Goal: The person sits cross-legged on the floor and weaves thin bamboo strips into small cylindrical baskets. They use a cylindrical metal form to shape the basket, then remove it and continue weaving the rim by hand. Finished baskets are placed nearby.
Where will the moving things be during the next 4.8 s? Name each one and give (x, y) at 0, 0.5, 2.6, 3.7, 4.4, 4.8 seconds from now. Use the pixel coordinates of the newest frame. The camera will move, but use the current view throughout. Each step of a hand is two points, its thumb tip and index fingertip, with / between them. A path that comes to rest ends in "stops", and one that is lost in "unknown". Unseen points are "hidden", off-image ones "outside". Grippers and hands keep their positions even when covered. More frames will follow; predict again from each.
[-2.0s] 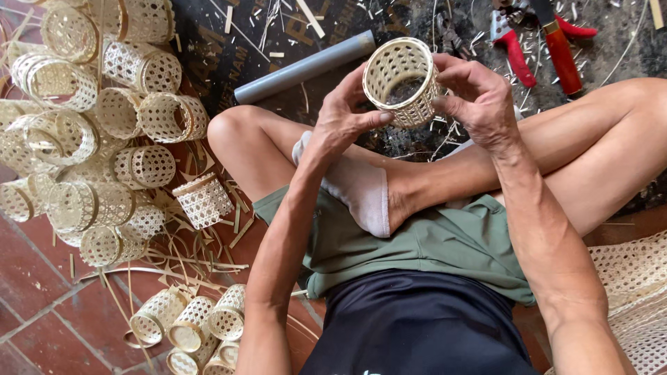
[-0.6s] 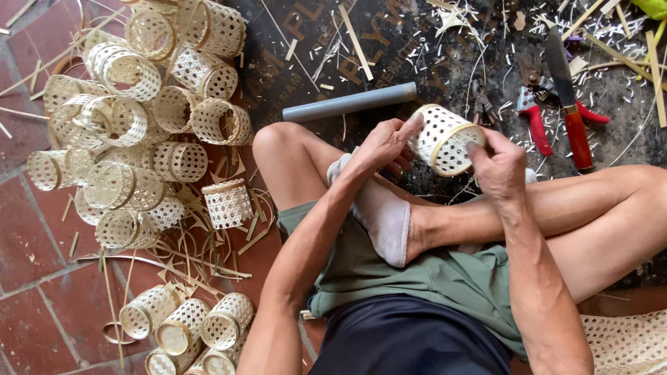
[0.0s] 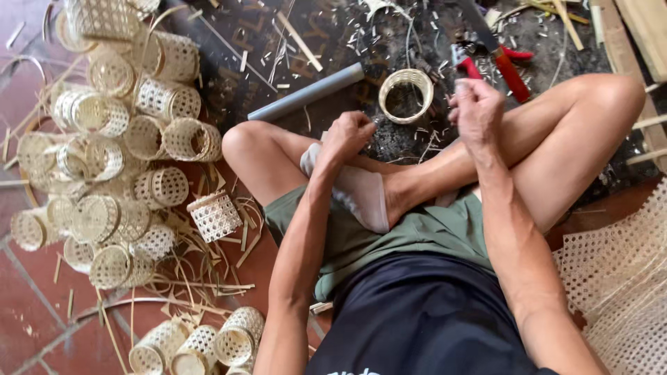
woven bamboo basket: (405, 96) (443, 78) hidden (230, 76) stops
thin bamboo strip: hidden outside outside outside outside (319, 72)
left hand: (378, 124)/(373, 124) (408, 165)/(380, 170) (340, 128)/(335, 124) (274, 153)/(270, 152) (283, 135)/(281, 132) (323, 74)/(337, 78)
right hand: (453, 79)/(448, 74) (461, 118)/(453, 106) unknown

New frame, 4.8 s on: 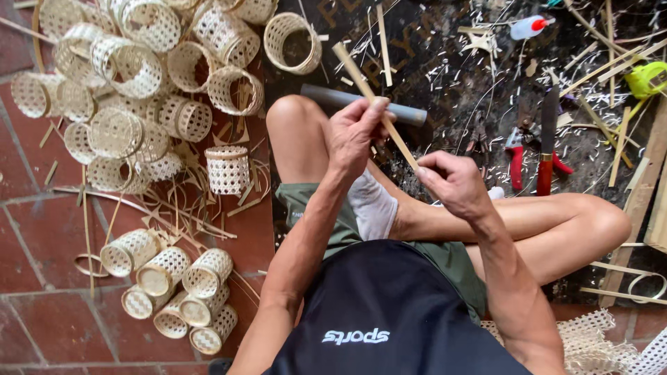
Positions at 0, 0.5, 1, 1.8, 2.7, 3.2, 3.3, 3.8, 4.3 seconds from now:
gray cylindrical pipe form: (360, 104) (360, 104) (474, 91) (431, 130) (481, 215) (423, 126) (428, 123) (444, 158) (490, 222)
thin bamboo strip: (379, 109) (423, 152) (587, 207) (509, 225) (489, 231) (464, 213) (482, 207) (467, 230) (495, 254)
left hand: (382, 108)/(392, 115) (398, 126)/(397, 128) (429, 129)/(432, 98) (408, 145)/(419, 161) (419, 224)/(462, 267) (402, 148)/(407, 108) (407, 145)/(410, 104) (393, 186)/(414, 188) (430, 224)/(457, 235)
right hand: (421, 169)/(418, 168) (432, 173)/(430, 172) (547, 179)/(544, 172) (579, 269)/(560, 246) (434, 152)/(414, 161) (467, 203)/(461, 210) (463, 216)/(458, 222) (480, 253)/(467, 256) (453, 197)/(427, 180)

